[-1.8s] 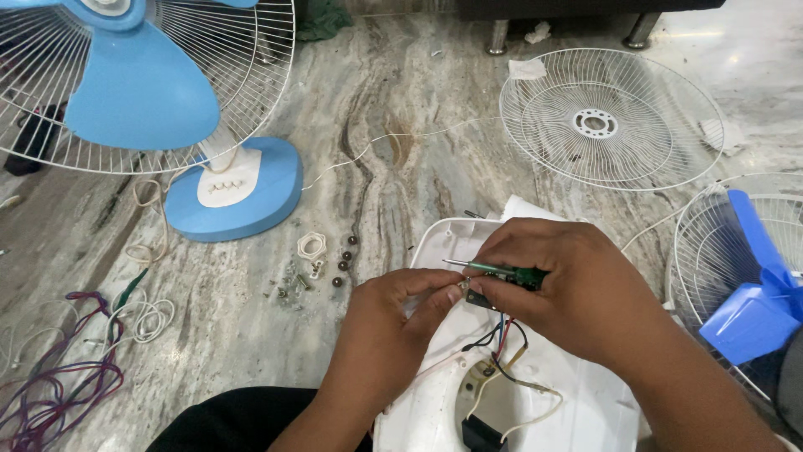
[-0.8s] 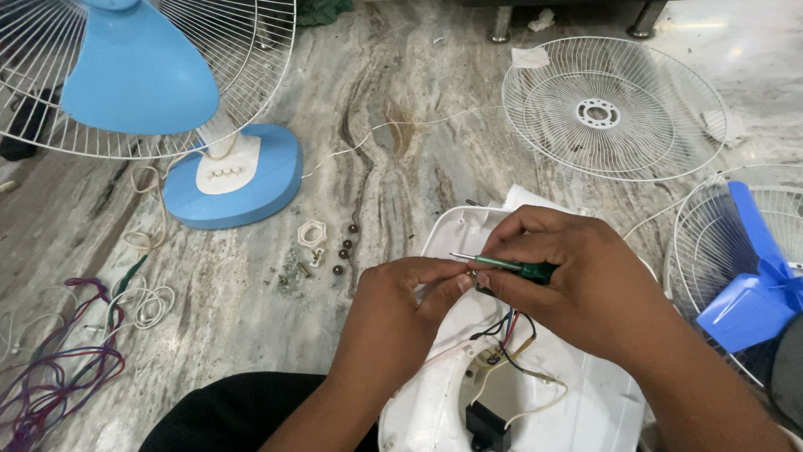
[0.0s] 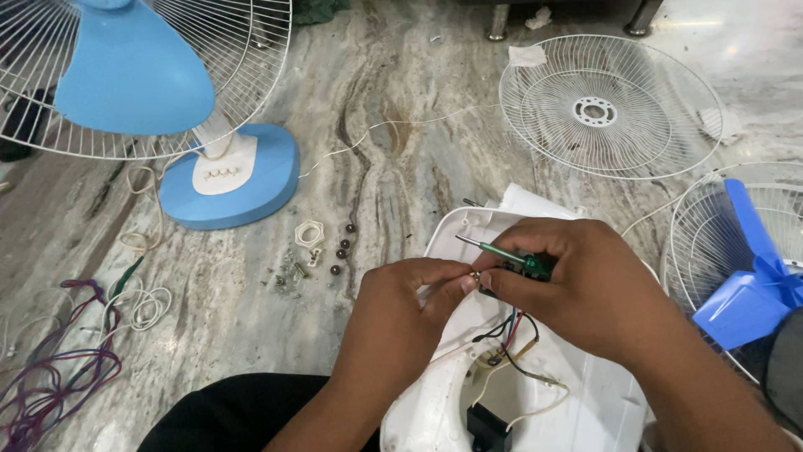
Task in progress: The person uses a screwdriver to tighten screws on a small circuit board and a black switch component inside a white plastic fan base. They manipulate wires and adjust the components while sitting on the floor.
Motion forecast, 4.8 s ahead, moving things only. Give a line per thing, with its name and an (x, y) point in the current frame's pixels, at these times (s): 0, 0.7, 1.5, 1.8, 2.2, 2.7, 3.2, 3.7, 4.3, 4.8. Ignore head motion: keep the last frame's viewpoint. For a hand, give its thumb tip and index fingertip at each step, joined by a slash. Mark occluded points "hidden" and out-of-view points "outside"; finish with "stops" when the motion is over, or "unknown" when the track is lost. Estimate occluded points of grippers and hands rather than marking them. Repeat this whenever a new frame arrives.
green screwdriver: (507, 255) (500, 293) (545, 269) (567, 229) (595, 125) (545, 200) (528, 212) (520, 214) (514, 217) (545, 197)
small metal screw: (476, 276) (475, 272) (474, 267) (492, 259) (500, 257) (492, 257) stops
left hand: (472, 281)/(466, 276) (462, 279)/(463, 270) (465, 277)/(459, 271) (480, 271)/(478, 264) (489, 267)/(490, 261) (482, 268)/(482, 262) stops
right hand: (494, 285)/(490, 276) (492, 304)/(475, 278) (506, 283)/(505, 223) (571, 258)/(543, 196) (578, 136)/(596, 84) (535, 205)/(541, 175) (515, 227)/(517, 185) (502, 236)/(503, 181) (505, 237)/(508, 171) (531, 210)/(567, 140)

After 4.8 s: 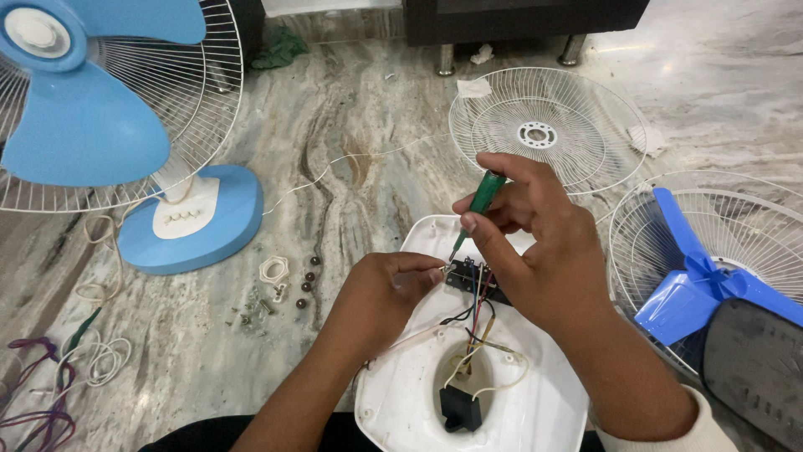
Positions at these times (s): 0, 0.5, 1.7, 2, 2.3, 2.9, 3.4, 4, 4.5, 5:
green screwdriver: (477, 210) (478, 210) (465, 221) stops
right hand: (467, 222)/(488, 162) (467, 220)/(490, 163) (456, 230)/(463, 175) (451, 235)/(451, 173) (454, 234)/(454, 172) (457, 230)/(461, 170) stops

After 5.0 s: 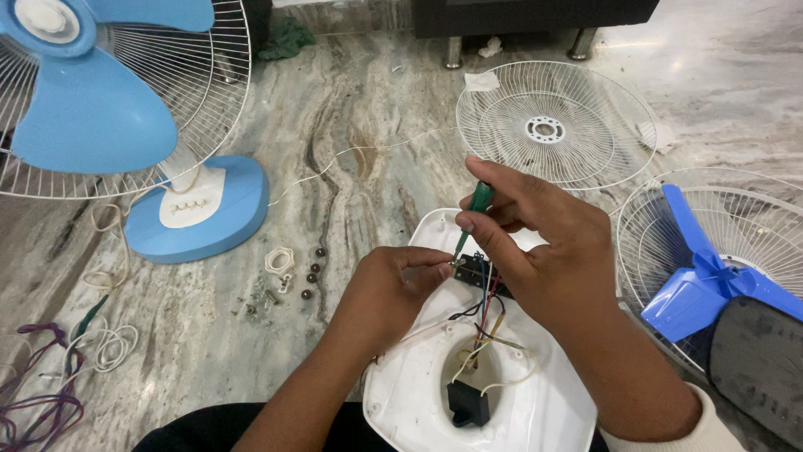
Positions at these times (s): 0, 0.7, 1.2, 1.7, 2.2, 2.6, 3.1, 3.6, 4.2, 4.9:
green screwdriver: (474, 212) (472, 216) (471, 217) (469, 221) (465, 222) (466, 226) (468, 224) (465, 226) (459, 234) (467, 229)
right hand: (462, 222)/(475, 163) (463, 221)/(469, 165) (461, 224)/(466, 171) (461, 226)/(457, 183) (457, 227)/(460, 176) (450, 235)/(457, 191) (467, 229)/(460, 185) (458, 232)/(472, 188) (452, 244)/(446, 206) (458, 236)/(457, 197)

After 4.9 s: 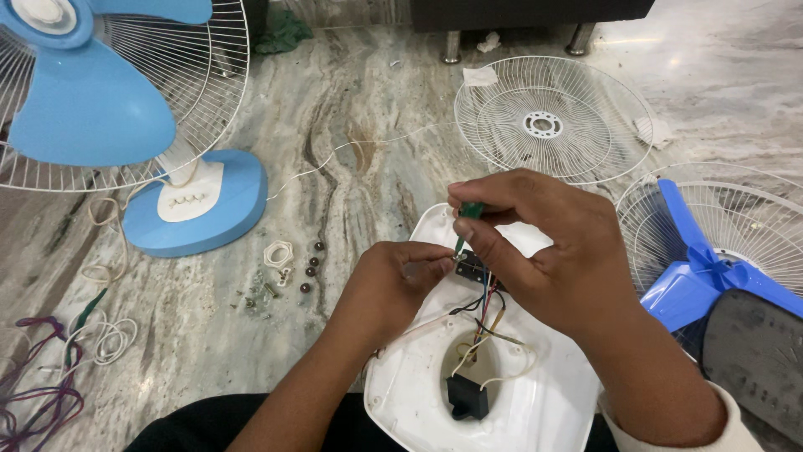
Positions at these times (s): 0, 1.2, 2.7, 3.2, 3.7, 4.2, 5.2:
green screwdriver: (467, 220) (465, 222) (461, 229) (461, 238) (461, 222) (466, 224) (472, 216)
right hand: (458, 227)/(457, 187) (464, 222)/(452, 181) (460, 232)/(440, 178) (460, 237)/(434, 182) (446, 244)/(443, 193) (446, 232)/(455, 199) (458, 224)/(463, 180)

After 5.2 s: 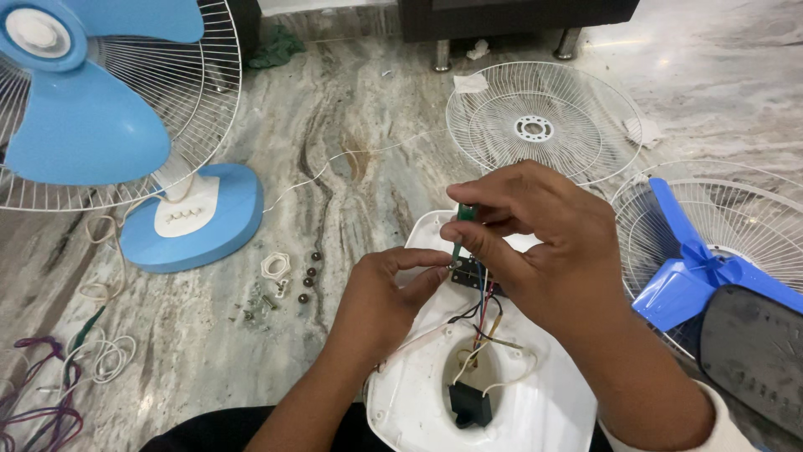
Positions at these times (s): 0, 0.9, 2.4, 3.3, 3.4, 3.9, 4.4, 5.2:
right hand: (449, 231)/(453, 188) (458, 228)/(455, 196) (454, 230)/(461, 192) (448, 240)/(441, 199) (441, 249)/(440, 199) (455, 236)/(445, 194) (455, 232)/(448, 181) (442, 242)/(441, 197)

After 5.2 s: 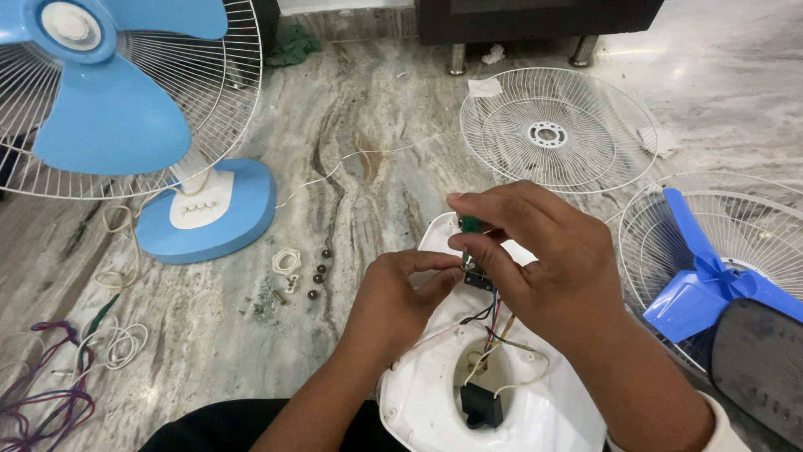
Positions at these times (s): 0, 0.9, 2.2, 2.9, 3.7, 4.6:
green screwdriver: (469, 232) (469, 234) (470, 239) (543, 289) (709, 441) outside
white plastic fan base: (492, 335) (492, 335) (492, 335) (510, 344) (589, 434) (591, 429)
small metal screw: (464, 267) (464, 269) (464, 267) (475, 275) (576, 364) (581, 366)
left hand: (457, 276)/(457, 269) (455, 276)/(455, 269) (457, 278)/(456, 269) (469, 282)/(466, 269) (562, 376)/(562, 352) (571, 377)/(574, 353)
right hand: (458, 242)/(459, 198) (462, 245)/(454, 201) (476, 242)/(464, 207) (554, 305)/(557, 278) (682, 445)/(706, 427) outside/(646, 422)

